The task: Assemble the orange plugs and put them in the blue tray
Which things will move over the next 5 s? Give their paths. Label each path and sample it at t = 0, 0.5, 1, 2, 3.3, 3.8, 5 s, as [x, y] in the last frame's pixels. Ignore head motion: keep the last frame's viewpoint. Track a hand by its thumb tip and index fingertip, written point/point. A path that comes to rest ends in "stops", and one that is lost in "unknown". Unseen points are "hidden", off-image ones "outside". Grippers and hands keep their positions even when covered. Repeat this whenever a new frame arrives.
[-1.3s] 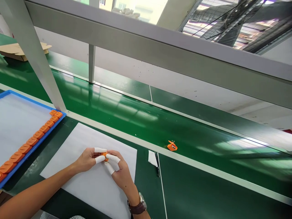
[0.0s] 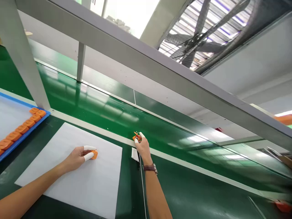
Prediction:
orange plug: [94, 155] [93, 153] [14, 115] [28, 114] stops
orange plug: [137, 138] [103, 156] [105, 155] [106, 155] [98, 155] [97, 152] [100, 149]
left hand: [93, 153]/[97, 149] [94, 153]/[95, 147] [20, 111]/[19, 109] [23, 110]/[21, 108] [93, 156]/[97, 152] [94, 153]/[96, 151] [94, 157]/[99, 150]
right hand: [135, 138]/[138, 131] [103, 156]/[105, 144] [102, 155]/[104, 144] [103, 155]/[105, 143] [99, 159]/[98, 153] [97, 160]/[98, 152] [97, 157]/[97, 147]

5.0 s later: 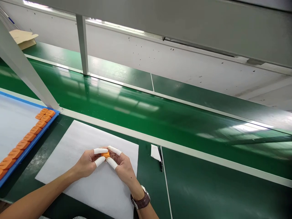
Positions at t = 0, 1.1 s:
right hand: [108, 158]/[108, 147] [117, 153]/[113, 147]

